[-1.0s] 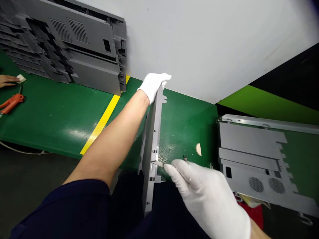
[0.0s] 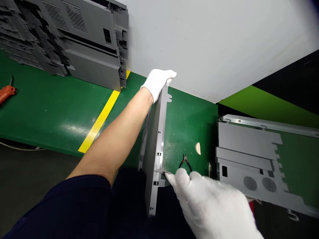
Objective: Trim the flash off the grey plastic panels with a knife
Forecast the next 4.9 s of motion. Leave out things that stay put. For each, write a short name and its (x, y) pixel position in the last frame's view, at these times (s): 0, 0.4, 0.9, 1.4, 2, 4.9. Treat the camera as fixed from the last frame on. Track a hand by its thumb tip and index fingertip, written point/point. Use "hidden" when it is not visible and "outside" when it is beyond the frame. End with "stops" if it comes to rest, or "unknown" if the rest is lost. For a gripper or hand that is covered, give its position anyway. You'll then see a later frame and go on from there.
grey plastic panel: (157, 146) (156, 146) (156, 146) (155, 148) (153, 140) (186, 159)
slim metal utility knife: (164, 173) (164, 173) (164, 181) (183, 120) (168, 88) (203, 125)
left hand: (177, 75)/(167, 78) (177, 75)/(168, 78) (177, 76)/(168, 78) (180, 69)/(167, 84) (172, 68)/(165, 83) unknown
right hand: (177, 178)/(184, 183) (177, 179)/(184, 185) (173, 184)/(187, 198) (182, 122)/(184, 139) (168, 85)/(177, 99) (188, 132)/(195, 147)

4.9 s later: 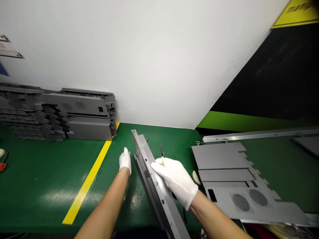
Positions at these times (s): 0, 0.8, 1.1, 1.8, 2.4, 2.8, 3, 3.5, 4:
grey plastic panel: (157, 186) (160, 182) (161, 183) (161, 182) (160, 183) (157, 174) (158, 173) stops
slim metal utility knife: (163, 157) (171, 208) (171, 214) (174, 220) (178, 162) (154, 133) (152, 131) (154, 131) (155, 132)
right hand: (154, 164)/(163, 174) (174, 209)/(191, 224) (180, 217)/(192, 226) (182, 223)/(194, 231) (182, 164)/(192, 178) (154, 132)/(163, 140) (152, 129)/(162, 136) (153, 132)/(164, 135) (155, 133)/(167, 137)

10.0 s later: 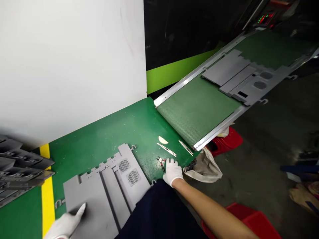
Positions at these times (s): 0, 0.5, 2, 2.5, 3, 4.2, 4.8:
grey plastic panel: (105, 196) (111, 193) (116, 192) hidden hidden hidden (115, 186)
red and black side cutters: (163, 165) (173, 187) (160, 192) (161, 190) (162, 190) (164, 177) (137, 155)
left hand: (87, 200)/(83, 206) (160, 181)/(152, 184) (162, 182)/(155, 183) unknown
right hand: (167, 174)/(168, 162) (175, 195)/(173, 194) (164, 199)/(164, 198) (164, 200)/(164, 198) (168, 195)/(166, 194) (161, 176)/(162, 185) (136, 156)/(140, 162)

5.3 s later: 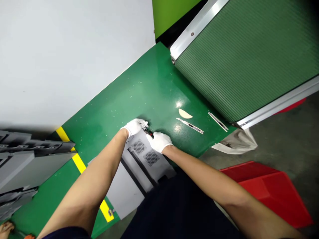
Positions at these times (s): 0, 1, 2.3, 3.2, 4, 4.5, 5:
grey plastic panel: (132, 171) (132, 170) (127, 172) (134, 160) (136, 164) (137, 166) (135, 163)
red and black side cutters: (150, 133) (149, 133) (164, 137) (201, 162) (196, 161) (179, 151) (179, 149)
left hand: (149, 123)/(146, 129) (150, 125)/(144, 128) (142, 121)/(141, 120) (153, 165)/(155, 159) unknown
right hand: (147, 136)/(154, 139) (146, 134)/(153, 139) (162, 136)/(164, 146) (201, 164)/(196, 173) (194, 162)/(194, 170) (177, 153)/(181, 154) (178, 152)/(183, 155)

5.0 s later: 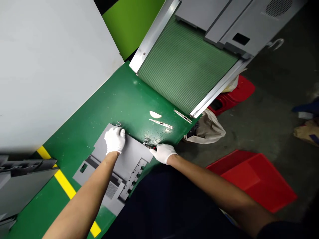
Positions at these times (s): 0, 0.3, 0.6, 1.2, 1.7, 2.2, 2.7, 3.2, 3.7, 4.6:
grey plastic panel: (116, 167) (115, 166) (114, 167) (112, 167) (113, 165) (109, 168) (106, 172) (110, 157) (115, 161) (111, 162)
red and black side cutters: (153, 147) (151, 146) (150, 145) (151, 145) (151, 145) (150, 145) (152, 147) (166, 151) (157, 143) (123, 131)
left hand: (124, 130)/(123, 130) (107, 130)/(100, 129) (107, 131)/(104, 133) (152, 140)/(144, 144) (151, 140)/(146, 143) unknown
right hand: (150, 149)/(158, 151) (147, 149)/(156, 150) (146, 148)/(154, 149) (145, 147)/(154, 148) (145, 146)/(154, 150) (146, 147)/(155, 149) (149, 147)/(158, 149) (162, 148)/(166, 157) (156, 142)/(160, 151) (121, 132)/(129, 137)

